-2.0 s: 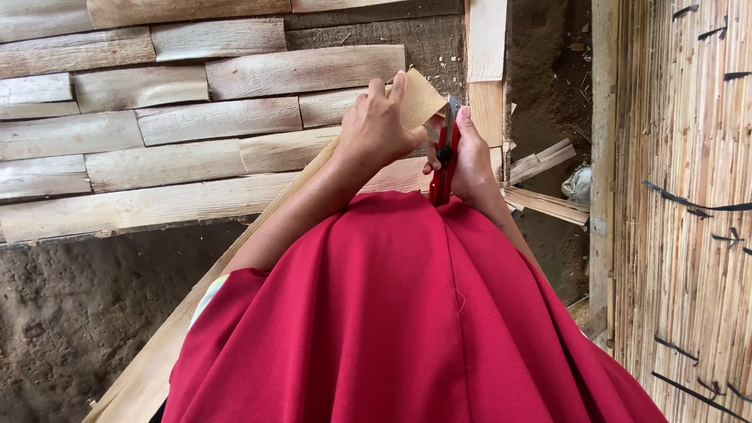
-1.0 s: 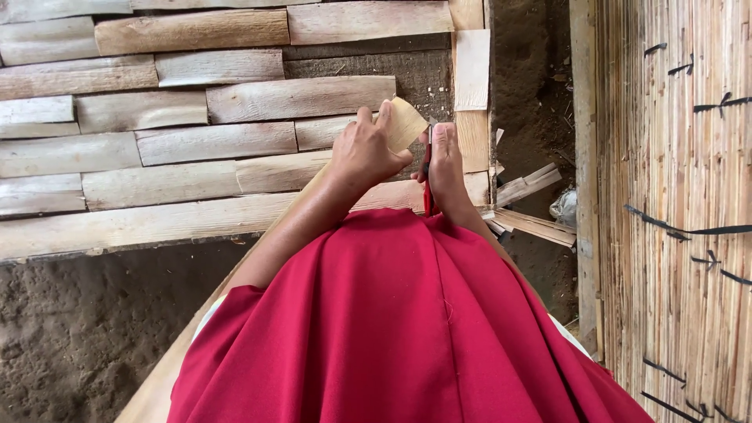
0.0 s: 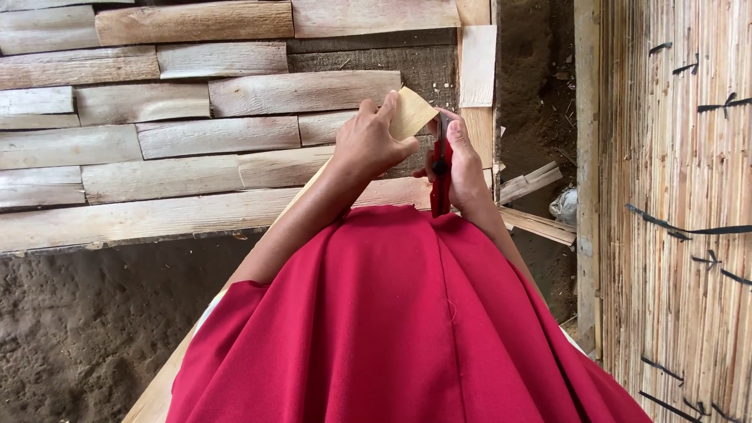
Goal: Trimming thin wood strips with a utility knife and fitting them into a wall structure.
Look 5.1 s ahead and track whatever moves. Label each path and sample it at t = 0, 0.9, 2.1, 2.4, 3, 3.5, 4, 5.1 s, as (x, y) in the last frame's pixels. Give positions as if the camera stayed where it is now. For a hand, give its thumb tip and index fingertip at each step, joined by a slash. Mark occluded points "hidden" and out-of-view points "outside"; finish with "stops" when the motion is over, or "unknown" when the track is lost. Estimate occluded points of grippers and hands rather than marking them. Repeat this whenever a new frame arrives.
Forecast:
red utility knife: (441, 167) (468, 152) (467, 158) (471, 160) (475, 158) (501, 143) (483, 160) (473, 145)
long tan wood strip: (261, 239) (230, 222) (184, 162) (196, 164) stops
short tan wood piece: hidden (482, 113) (429, 98) (415, 118) (425, 108) (445, 141) (426, 153) (425, 151)
left hand: (415, 143)/(394, 96) (420, 172)/(421, 114) (335, 183)/(358, 154) (380, 115)/(365, 93) (399, 98)/(395, 105) (427, 142)/(437, 111) (433, 200)/(430, 161) (410, 183)/(421, 150)
right hand: (454, 122)/(434, 107) (493, 106)/(480, 109) (455, 141)/(464, 119) (452, 148)/(454, 130) (457, 143)/(465, 133) (478, 132)/(484, 125) (466, 145)/(471, 140) (458, 156)/(461, 131)

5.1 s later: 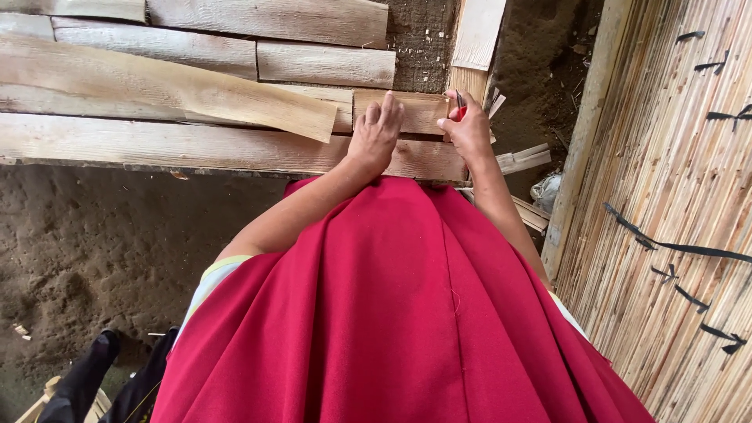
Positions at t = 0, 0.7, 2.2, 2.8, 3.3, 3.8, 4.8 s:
red utility knife: (457, 114) (456, 115) (460, 116) (459, 114) (458, 111) (458, 111) (406, 68)
left hand: (381, 145)/(399, 109) (376, 133)/(395, 99) (374, 133)/(395, 101) (377, 131)/(396, 104) (373, 136)/(393, 104) (377, 131)/(392, 101) (335, 101)/(314, 67)
right hand: (438, 123)/(447, 95) (444, 134)/(445, 100) (445, 131)/(443, 100) (446, 130)/(445, 100) (446, 130)/(447, 97) (445, 128)/(444, 95) (391, 87)/(397, 61)

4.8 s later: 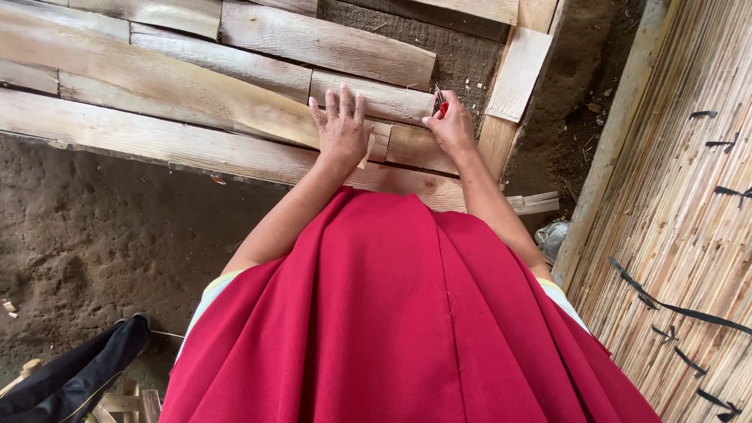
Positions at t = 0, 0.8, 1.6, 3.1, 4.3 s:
red utility knife: (442, 109) (442, 109) (398, 158) (363, 184) (491, 159)
long tan wood strip: (176, 80) (176, 80) (199, 88) (327, 26) (503, 100)
left hand: (373, 130)/(359, 97) (375, 128)/(360, 95) (323, 127)/(323, 115) (316, 73)/(310, 39) (403, 154)/(407, 98)
right hand: (426, 124)/(434, 102) (426, 123)/(434, 101) (376, 155)/(383, 151) (366, 176)/(360, 167) (500, 128)/(510, 133)

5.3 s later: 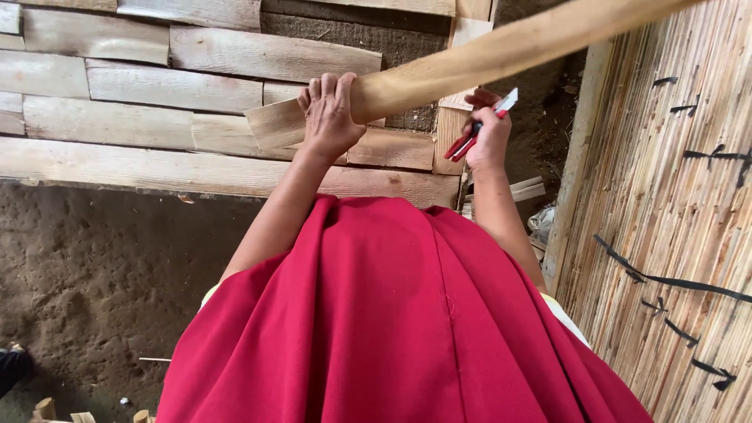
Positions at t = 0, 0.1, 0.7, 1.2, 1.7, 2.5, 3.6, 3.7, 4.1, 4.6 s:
red utility knife: (478, 127) (487, 107) (471, 105) (511, 152) (449, 163) (418, 180) (433, 183) (432, 181) (419, 154) (412, 147)
long tan wood strip: (482, 61) (478, 45) (459, 20) (493, 54) (499, 127) (496, 146) stops
short pale wood piece: (470, 35) (470, 35) (467, 55) (547, 102) (432, 114) (386, 149) (394, 140) stops
left hand: (357, 127)/(352, 79) (359, 116)/(349, 68) (351, 105)/(335, 53) (361, 121)/(358, 75) (384, 163)/(381, 112) (360, 160)/(379, 132) (396, 178)/(401, 139) (396, 179)/(401, 139) (395, 169)/(399, 141) (390, 164)/(400, 142)
right hand: (473, 114)/(475, 95) (470, 105)/(470, 96) (455, 86)/(470, 85) (527, 131)/(527, 137) (437, 147)/(440, 142) (400, 174)/(403, 168) (423, 171)/(426, 162) (428, 163)/(426, 155) (411, 155)/(419, 156) (405, 149)/(413, 147)

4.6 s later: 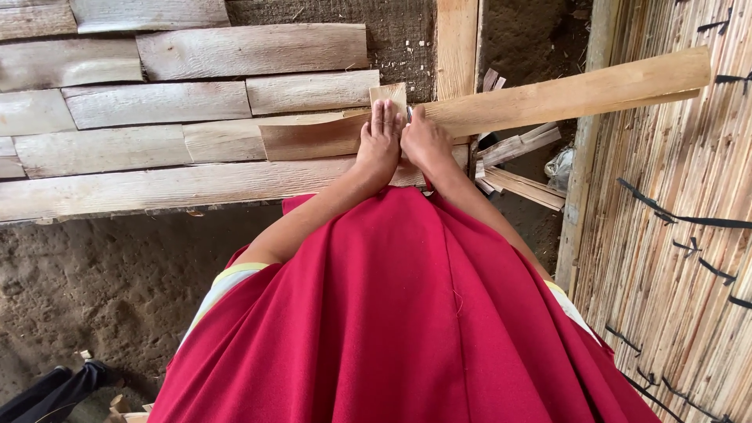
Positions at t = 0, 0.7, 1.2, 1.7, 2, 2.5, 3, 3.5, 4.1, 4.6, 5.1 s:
red utility knife: (412, 122) (414, 154) (411, 120) (413, 150) (420, 144) (419, 146) (413, 150) (418, 149) (421, 153) (415, 152) (413, 120)
right hand: (405, 127)/(413, 122) (414, 164)/(417, 162) (404, 126)/(412, 122) (417, 156)/(418, 153) (417, 148)/(422, 145) (405, 126)/(414, 120) (414, 157)/(418, 155) (402, 125)/(411, 123) (405, 134)/(413, 126) (411, 158)/(421, 157) (405, 125)/(413, 124)

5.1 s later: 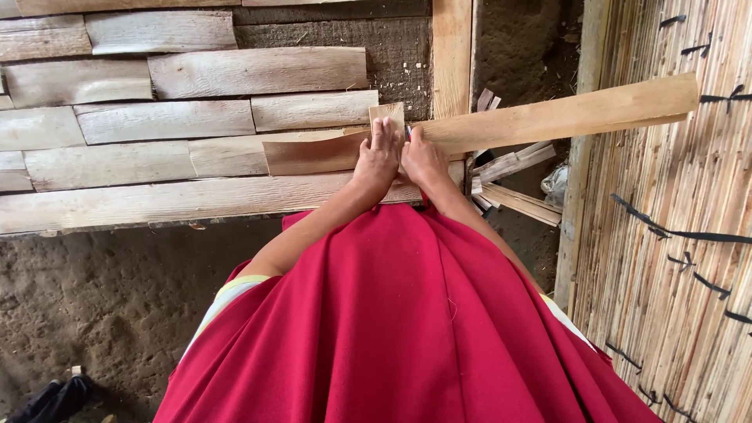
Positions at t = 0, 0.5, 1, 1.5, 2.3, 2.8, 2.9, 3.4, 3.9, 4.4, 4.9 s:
red utility knife: (411, 139) (419, 179) (416, 153) (419, 168) (413, 167) (447, 115) (440, 90) (447, 73) stops
long tan wood strip: (497, 127) (497, 127) (497, 127) (497, 127) (497, 127) (497, 127) (497, 127) (497, 127) (497, 127) (481, 133) (498, 148)
short pale wood piece: (389, 137) (388, 137) (389, 137) (389, 138) (391, 141) (392, 139) (392, 138) (393, 143) (430, 84) (436, 44) (436, 44)
left hand: (390, 155)/(397, 135) (388, 154)/(396, 134) (387, 155)/(395, 135) (392, 158)/(397, 136) (389, 156)/(396, 138) (393, 160)/(398, 134) (395, 167)/(396, 133) (394, 164)/(397, 131) (381, 150)/(388, 112) (392, 152)/(387, 134) (413, 136)/(397, 139)
right hand: (403, 143)/(411, 142) (406, 157)/(413, 151) (415, 158)/(419, 154) (402, 147)/(410, 140) (415, 176)/(417, 173) (424, 105)/(422, 96) (421, 92)/(413, 71) (406, 162)/(417, 162) (438, 119)/(441, 106) (437, 113)/(435, 111) (435, 117)/(450, 129)

